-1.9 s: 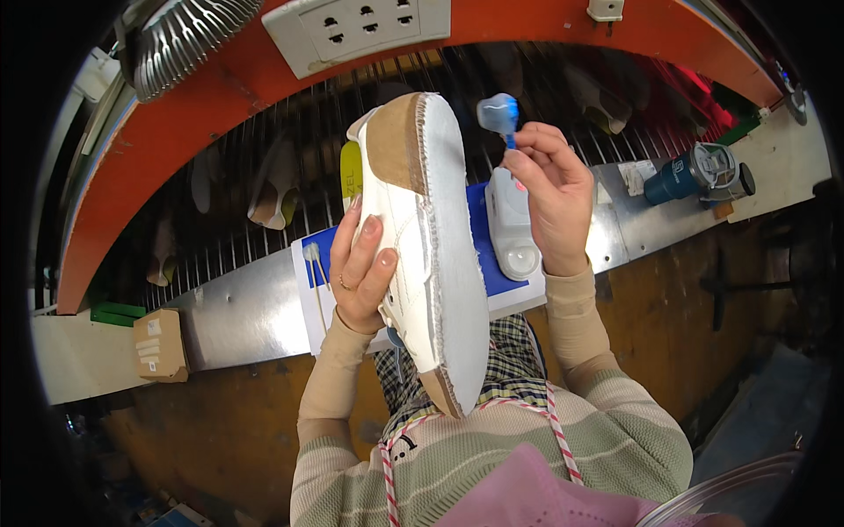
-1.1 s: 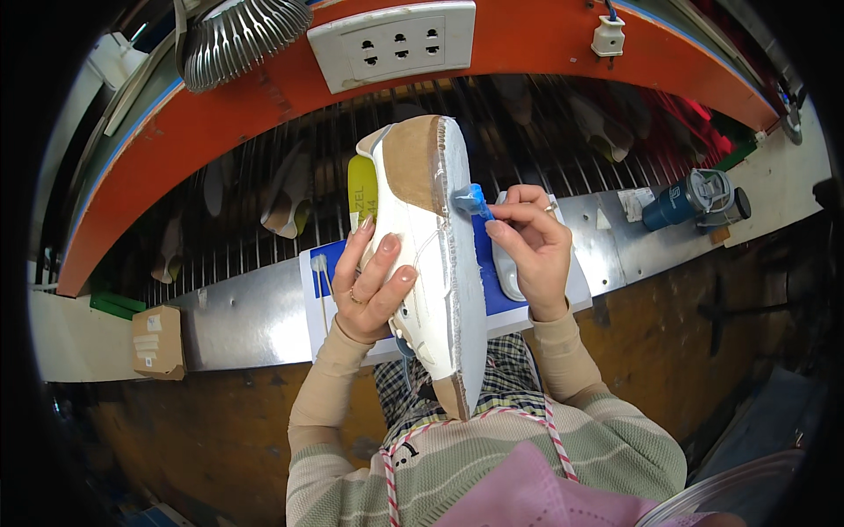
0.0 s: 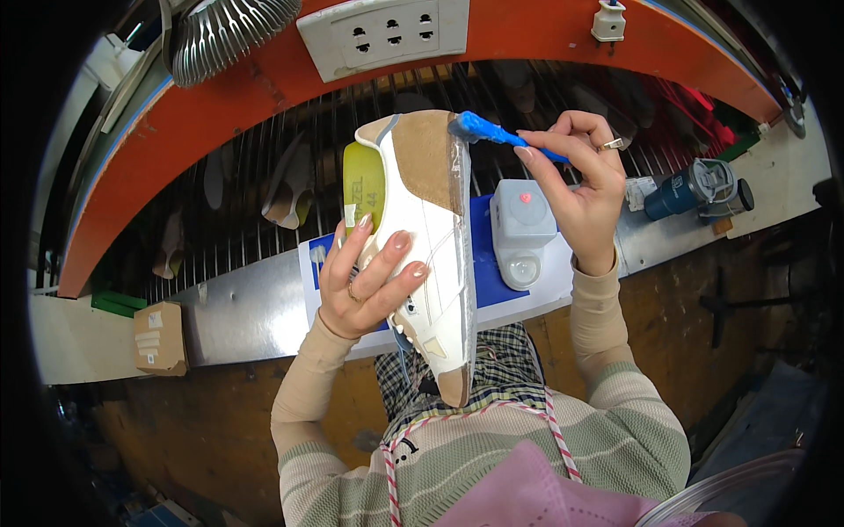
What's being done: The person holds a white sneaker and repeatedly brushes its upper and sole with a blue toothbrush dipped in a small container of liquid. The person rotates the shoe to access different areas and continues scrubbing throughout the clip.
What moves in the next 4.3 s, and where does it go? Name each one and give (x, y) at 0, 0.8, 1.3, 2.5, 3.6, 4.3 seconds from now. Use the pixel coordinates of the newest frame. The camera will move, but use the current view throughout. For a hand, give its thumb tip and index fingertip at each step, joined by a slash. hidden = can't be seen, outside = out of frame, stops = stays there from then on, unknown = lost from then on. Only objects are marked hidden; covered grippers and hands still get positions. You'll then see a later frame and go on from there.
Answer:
blue toothbrush: (512, 140) (496, 211) (496, 147) (504, 181) (511, 259) (511, 255)
left hand: (409, 267)/(422, 267) (413, 265)/(409, 252) (405, 264)/(394, 251) (412, 258)/(421, 246) (404, 241)/(411, 221) (403, 239)/(411, 214)
right hand: (523, 152)/(527, 135) (499, 219)/(499, 196) (500, 185)/(499, 165) (515, 198)/(525, 178) (506, 272)/(509, 249) (521, 258)/(521, 239)

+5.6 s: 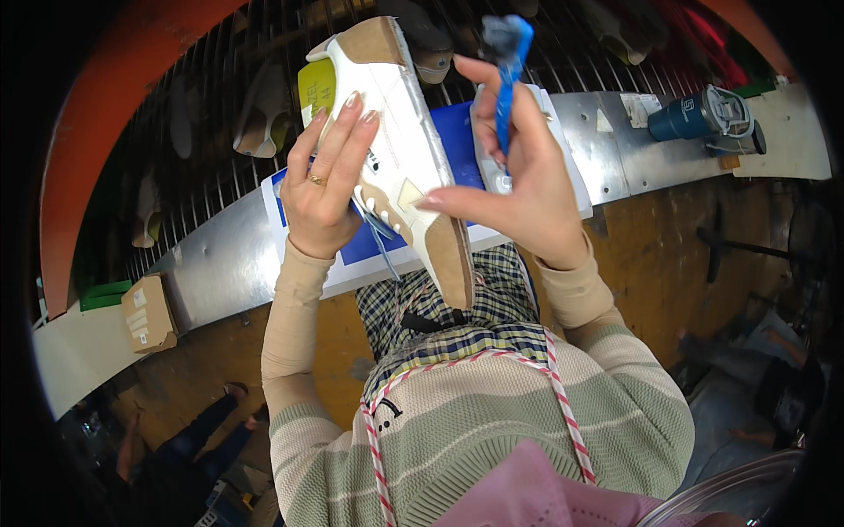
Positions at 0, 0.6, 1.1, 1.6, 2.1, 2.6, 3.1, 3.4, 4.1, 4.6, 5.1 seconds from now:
white sneaker with tan trim: (393, 155) (372, 167) (387, 149) (380, 138) (387, 156) (389, 161) (382, 160) (394, 168) (415, 209) (410, 188) (404, 185)
blue toothbrush: (506, 86) (547, 191) (536, 199) (496, 195) (475, 154) (479, 146) (490, 187) (489, 185) (475, 176) (464, 142) (491, 124)
left hand: (366, 158)/(374, 117) (347, 166)/(334, 123) (355, 152)/(352, 104) (357, 140)/(346, 88) (357, 157)/(352, 108) (359, 162)/(352, 111) (348, 160)/(340, 103) (359, 187)/(346, 116) (397, 269)/(401, 224) (393, 246)/(386, 179) (364, 236)/(364, 166)
right hand: (429, 208)/(465, 77) (542, 197)/(545, 189) (542, 196)/(533, 201) (500, 209)/(502, 187) (490, 172)/(495, 149) (494, 160)/(496, 134) (503, 193)/(503, 163) (501, 188)/(503, 154) (495, 175)/(489, 141) (463, 175)/(468, 141) (501, 151)/(503, 127)

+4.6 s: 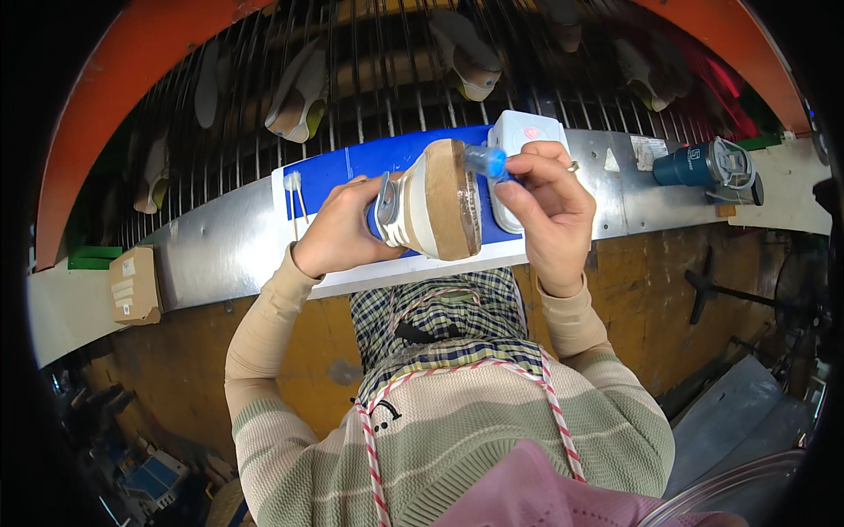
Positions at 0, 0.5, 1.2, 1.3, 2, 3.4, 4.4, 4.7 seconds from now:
white sneaker with tan trim: (429, 200) (424, 196) (429, 218) (429, 218) (385, 173) (420, 201) (407, 206) (440, 204)
blue toothbrush: (496, 165) (522, 152) (524, 204) (524, 204) (516, 166) (521, 106) (540, 222) (530, 181)
left hand: (405, 253)/(407, 188) (378, 240)/(389, 171) (387, 271)/(402, 217) (386, 272)/(402, 219) (365, 231)/(364, 178) (400, 266)/(389, 171) (368, 214)/(369, 172) (406, 221)/(397, 167)
right hand: (490, 195)/(501, 165) (527, 178)/(532, 156) (531, 205)/(540, 172) (530, 206)/(539, 173) (518, 182)/(522, 159) (539, 122)/(545, 95) (551, 229)/(552, 229) (538, 197)/(530, 194)

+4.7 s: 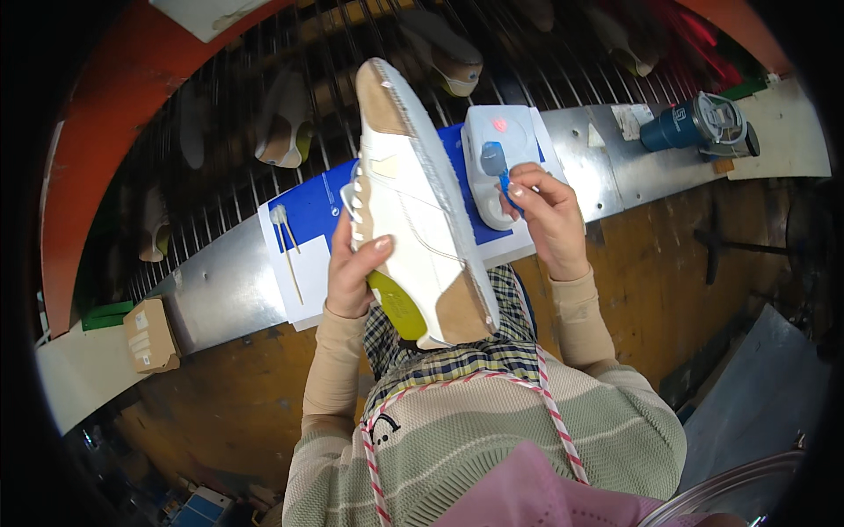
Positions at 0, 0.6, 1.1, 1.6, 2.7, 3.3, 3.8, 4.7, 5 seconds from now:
white sneaker with tan trim: (415, 217) (426, 225) (424, 228) (420, 222) (411, 232) (399, 228) (391, 227) (383, 228) (400, 238)
blue toothbrush: (504, 178) (475, 99) (464, 52) (482, 102) (470, 140) (481, 180) (477, 211) (486, 242) (425, 85)
left hand: (382, 242)/(370, 188) (411, 277)/(374, 190) (412, 287)/(372, 192) (404, 281)/(370, 191) (378, 256)/(361, 193) (356, 254)/(347, 192) (339, 239)/(342, 189) (325, 242)/(332, 191) (327, 257)/(356, 203)
right hand: (514, 193)/(506, 190) (490, 119)/(500, 96) (491, 66)/(502, 45) (507, 109)/(514, 84) (487, 159)/(498, 136) (503, 185)/(507, 161) (499, 228)/(502, 206) (508, 237)/(508, 221) (452, 120)/(451, 108)

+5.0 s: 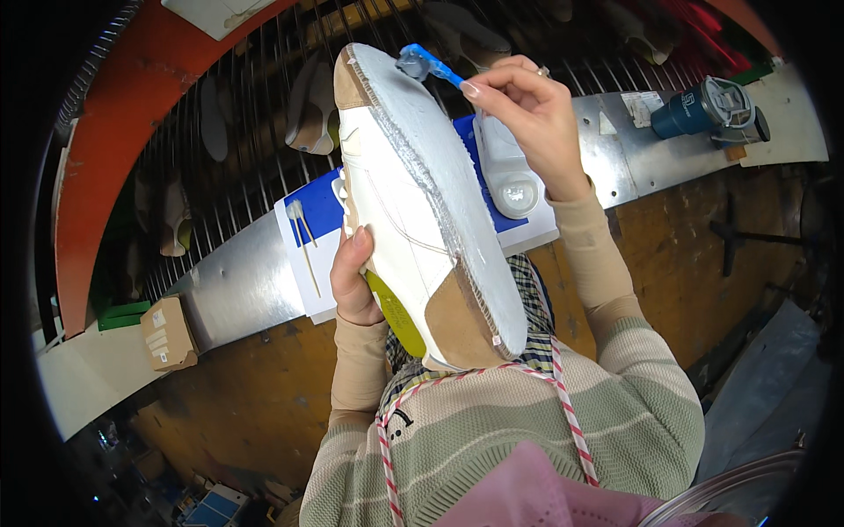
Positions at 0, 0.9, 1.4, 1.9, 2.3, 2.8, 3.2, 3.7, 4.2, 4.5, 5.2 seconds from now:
white sneaker with tan trim: (422, 217) (365, 221) (365, 231) (370, 239) (362, 252) (361, 264) (363, 264) (396, 284) (405, 291) (357, 282) (355, 228)
blue toothbrush: (442, 70) (492, 215) (460, 183) (476, 221) (466, 219) (406, 184) (413, 214) (379, 248) (342, 267) (386, 233) (374, 261)
left hand: (350, 234)/(378, 186) (334, 214)/(341, 179) (329, 224)/(346, 188) (328, 220)/(355, 195) (337, 224)/(375, 200) (340, 234)/(379, 207) (350, 245)/(396, 223) (395, 279)/(441, 272) (431, 298)/(472, 300) (389, 266)/(424, 253) unknown
right hand: (469, 102)/(467, 92) (513, 227)/(517, 206) (489, 192)/(493, 168) (502, 218)/(500, 191) (496, 214)/(484, 176) (440, 176)/(430, 148) (440, 195)/(427, 164) (400, 217)/(376, 192) (365, 243)/(334, 220) (404, 209)/(384, 177) (395, 251)/(386, 237)

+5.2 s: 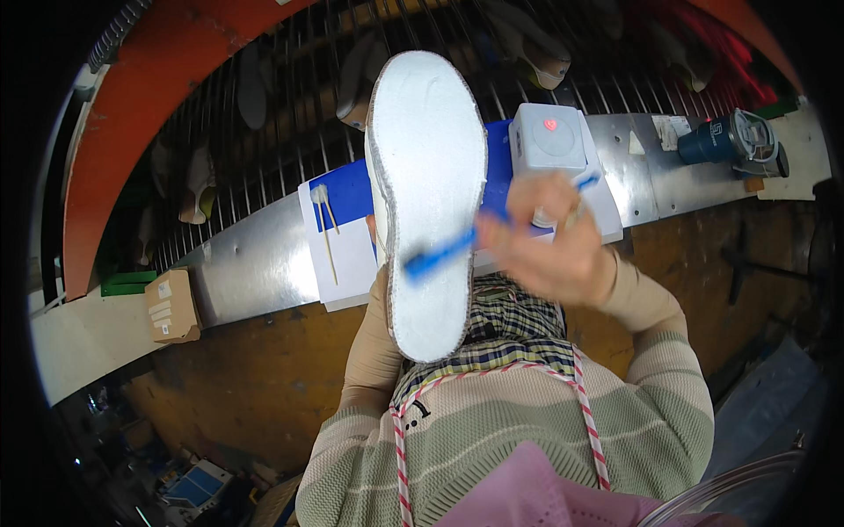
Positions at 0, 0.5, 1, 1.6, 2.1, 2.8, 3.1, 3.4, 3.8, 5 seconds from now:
white sneaker with tan trim: (439, 207) (443, 169) (429, 71) (428, 36) (429, 20) (429, 20) (429, 20) (429, 20) (429, 20) hidden
blue toothbrush: (468, 241) (554, 78) (563, 92) (561, 94) (544, 92) (470, 212) (462, 245) (465, 244) (549, 203) (562, 220)
white sneaker with tan trim: (357, 82) (357, 82) (357, 82) (357, 82) (371, 85) (316, 237) (300, 248) (297, 278) (373, 234) (352, 246)
right hand: (488, 233)/(487, 218) (541, 85)/(550, 72) (559, 101)/(554, 96) (556, 103)/(553, 100) (543, 99)/(546, 97) (454, 205)/(434, 199) (455, 218)/(422, 219) (454, 232)/(417, 232) (489, 225)/(481, 192) (573, 223)/(575, 224)

